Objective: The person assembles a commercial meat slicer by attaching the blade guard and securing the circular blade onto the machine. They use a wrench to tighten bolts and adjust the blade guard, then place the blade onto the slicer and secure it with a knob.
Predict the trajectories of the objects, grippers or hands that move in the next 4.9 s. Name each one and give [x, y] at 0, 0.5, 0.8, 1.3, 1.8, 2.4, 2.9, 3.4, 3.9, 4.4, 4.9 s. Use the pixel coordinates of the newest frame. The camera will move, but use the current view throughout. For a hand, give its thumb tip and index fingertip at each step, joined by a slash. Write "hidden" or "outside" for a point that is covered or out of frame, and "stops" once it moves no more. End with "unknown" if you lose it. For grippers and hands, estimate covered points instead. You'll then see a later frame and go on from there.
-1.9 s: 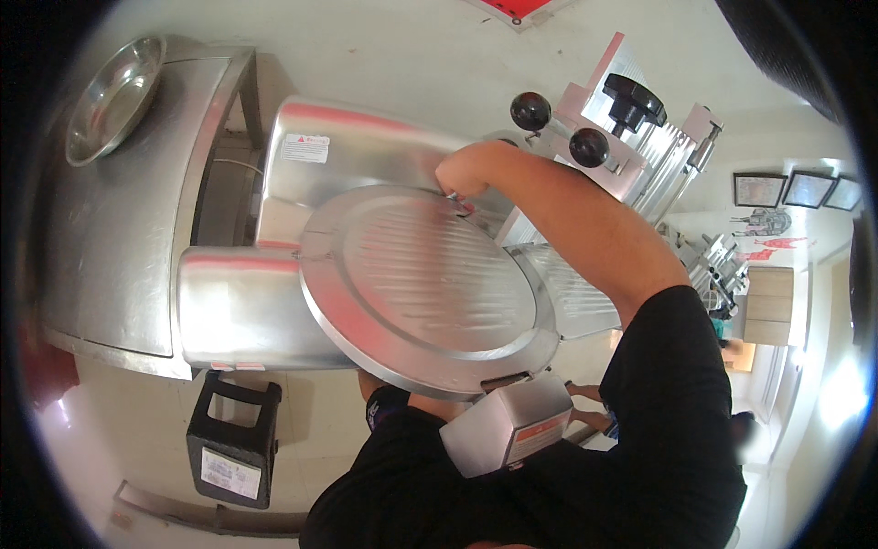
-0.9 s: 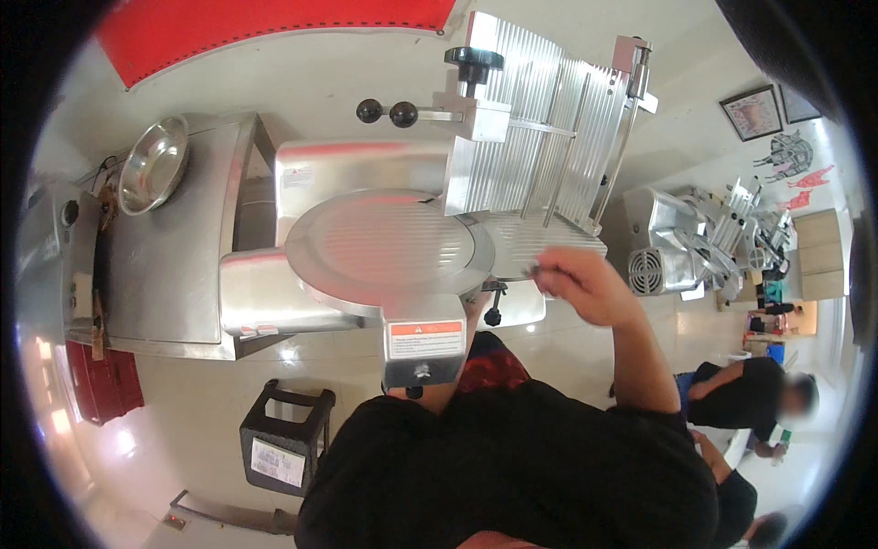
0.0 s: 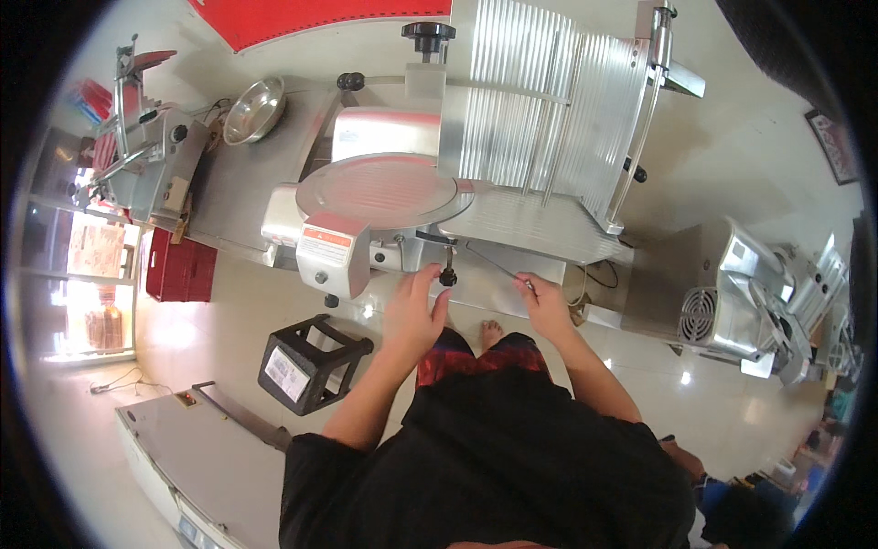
small steel wrench: [531, 287] [472, 255] [468, 260] hidden hidden hidden hidden [497, 282] [402, 225] [414, 210] [392, 229]
long L-shaped hex key: [494, 264] [450, 248] [448, 254] [446, 251] [442, 240] [441, 234] [446, 238] hidden hidden hidden hidden
left hand: [446, 293]/[437, 268] [377, 248]/[372, 226] [380, 249]/[378, 225] [403, 262]/[376, 246] [401, 243]/[390, 239] [404, 240]/[389, 232] [416, 211]/[420, 207] [426, 208]/[424, 207] [430, 200]/[420, 203] stops
right hand: [517, 283]/[517, 278] [470, 260]/[466, 246] [464, 261]/[460, 245] [464, 254]/[459, 240] [464, 240]/[464, 231] [458, 222]/[453, 226] [453, 226]/[451, 232] [498, 286]/[495, 277] [402, 215]/[398, 189] [414, 203]/[435, 186] [389, 222]/[375, 203]

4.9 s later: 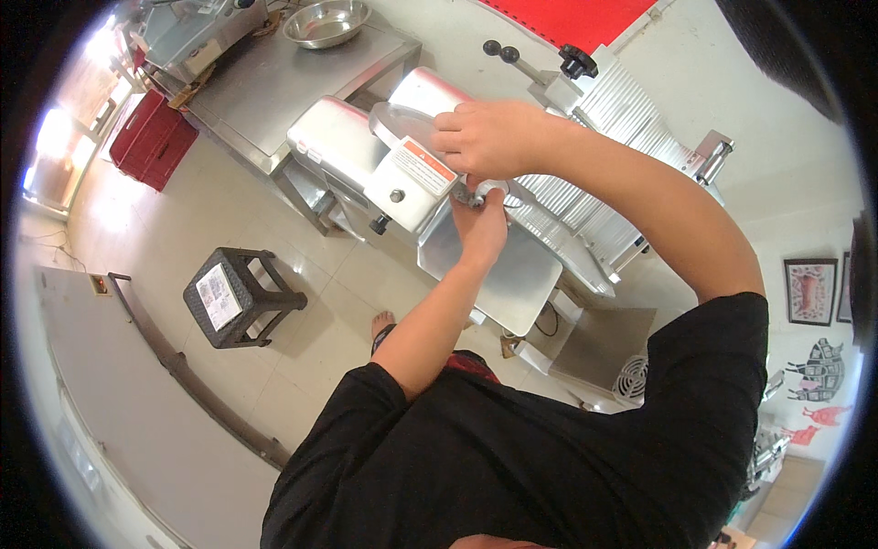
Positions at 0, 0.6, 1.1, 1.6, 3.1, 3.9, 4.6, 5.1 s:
small steel wrench: [471, 189] [468, 189] [493, 192] [492, 201] [477, 195] [473, 185] [488, 194] [480, 197]
right hand: [470, 182]/[469, 159] [469, 180]/[447, 151] [508, 193]/[526, 171] [509, 201]/[527, 198] [490, 187]/[497, 168] [481, 171]/[481, 154] [507, 190]/[523, 182] [486, 185]/[498, 170]

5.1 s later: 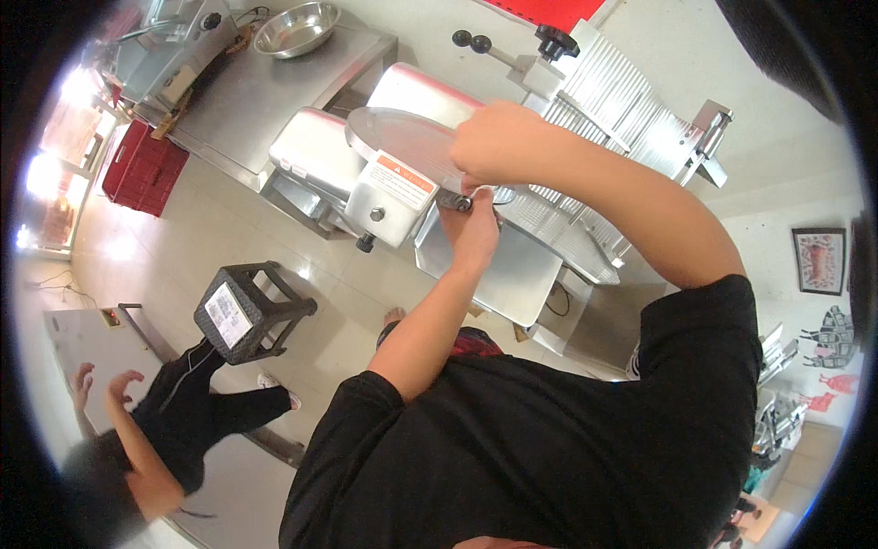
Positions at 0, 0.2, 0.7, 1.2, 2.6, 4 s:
small steel wrench: [469, 198] [474, 198] [468, 187] [464, 191] [466, 197] [429, 256]
left hand: [487, 187]/[470, 183] [490, 182]/[488, 189] [488, 188]/[474, 187] [492, 191]/[472, 179] [489, 192]/[476, 183] [441, 225]/[443, 235]
right hand: [474, 186]/[486, 168] [486, 196]/[511, 183] [486, 177]/[510, 162] [473, 173]/[477, 150] [470, 186]/[478, 165] [428, 268]/[433, 263]

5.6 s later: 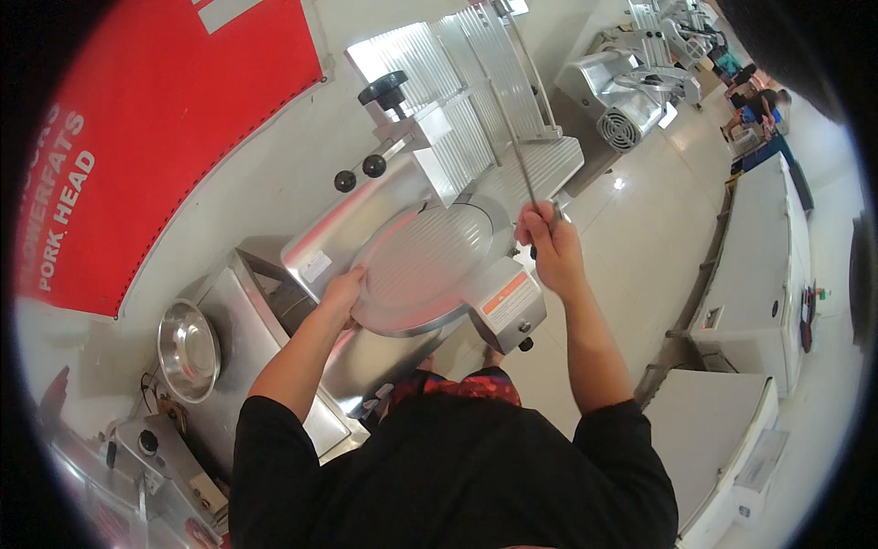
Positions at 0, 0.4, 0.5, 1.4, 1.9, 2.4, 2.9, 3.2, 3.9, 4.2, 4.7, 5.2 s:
small steel wrench: [556, 214] [489, 216] [488, 218] [510, 199] [524, 188] [564, 170] [545, 180] [355, 235] [315, 149] [385, 188] [381, 180] [383, 200]
long L-shaped hex key: [525, 176] [447, 205] [447, 209] [462, 178] [481, 167] [537, 133] [503, 164] [345, 237] [291, 137] [369, 177] [366, 171] [367, 192]
left hand: [359, 264]/[368, 275] [372, 262]/[384, 279] [369, 263]/[380, 279] [399, 220]/[397, 232] [373, 255]/[385, 271] [376, 257]/[382, 277] [377, 251]/[386, 267] [376, 254]/[387, 270] [376, 257]/[388, 281] [386, 263]/[391, 292] [381, 250]/[385, 277] [383, 256]/[392, 278]
right hand: [533, 211]/[525, 217] [480, 222]/[485, 230] [480, 224]/[485, 230] [490, 205]/[497, 226] [499, 190]/[499, 209] [534, 164]/[523, 180] [499, 192]/[490, 197] [351, 243]/[370, 235] [297, 169]/[323, 185] [374, 201]/[397, 220] [370, 194]/[391, 208] [374, 222]/[392, 222]

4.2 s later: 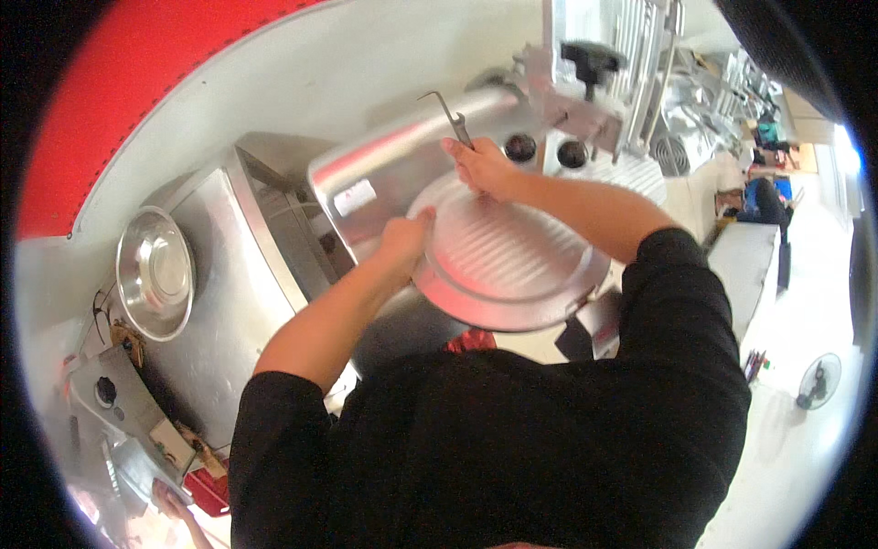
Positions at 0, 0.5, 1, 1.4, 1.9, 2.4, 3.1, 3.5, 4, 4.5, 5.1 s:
small steel wrench: [462, 132] [464, 123] [459, 147] [626, 249] [504, 340] [461, 305] [431, 289] [428, 296] [427, 289] [441, 308] [424, 172]
long L-shaped hex key: [446, 113] [448, 105] [441, 130] [583, 209] [477, 323] [464, 294] [433, 280] [430, 288] [431, 279] [456, 297] [481, 315]
left hand: [432, 216]/[423, 245] [433, 201]/[421, 228] [425, 205]/[422, 227] [427, 207]/[427, 228] [427, 200]/[421, 214] [403, 220]/[400, 232] [377, 236]/[403, 249] [374, 242]/[404, 248] [377, 251]/[405, 258] [388, 252]/[415, 262] [445, 253]/[460, 243]
right hand: [444, 143]/[465, 174] [445, 134]/[465, 159] [445, 172]/[457, 174] [611, 265]/[614, 263] [493, 353]/[487, 351] [448, 312]/[433, 319] [430, 306]/[413, 304] [430, 317]/[418, 309] [425, 313]/[408, 314] [433, 324]/[415, 312] [443, 228]/[436, 230]

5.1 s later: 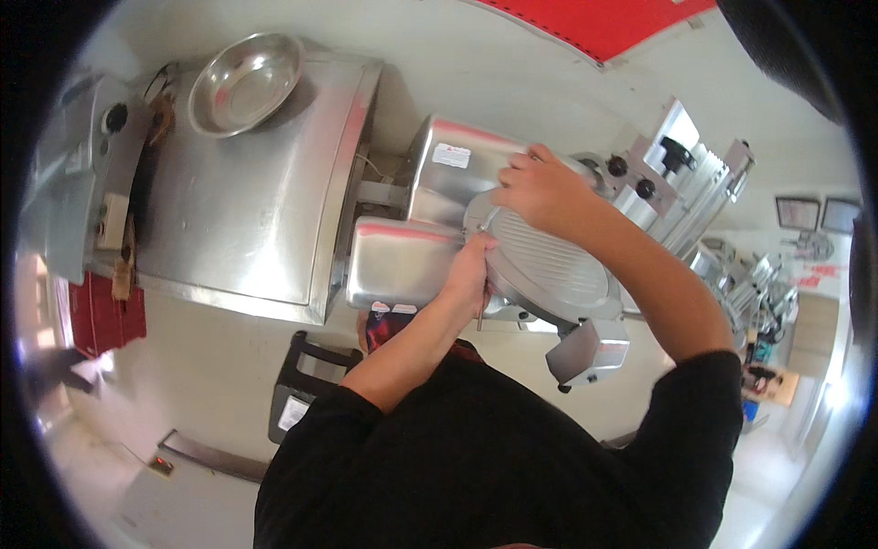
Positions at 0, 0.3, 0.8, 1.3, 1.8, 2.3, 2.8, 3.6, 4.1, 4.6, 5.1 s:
small steel wrench: [532, 155] [463, 210] [467, 224] [467, 222] [466, 220] [465, 230] [467, 229] [470, 227] [490, 168] [557, 200] [622, 238]
left hand: [489, 238]/[501, 244] [487, 234]/[502, 248] [493, 242]/[506, 246] [491, 240]/[502, 253] [490, 237]/[502, 251] [487, 239]/[498, 259] [490, 236]/[505, 249] [491, 236]/[503, 257] [491, 234]/[505, 259] [486, 223]/[509, 241] [413, 271]/[413, 282]
right hand: [517, 202]/[509, 203] [476, 190]/[472, 195] [475, 208]/[476, 206] [481, 234]/[479, 224] [474, 202]/[471, 201] [487, 216]/[488, 212] [478, 210]/[479, 200] [470, 215]/[471, 213] [491, 229]/[489, 220] [521, 175]/[524, 163] [628, 259]/[625, 254]

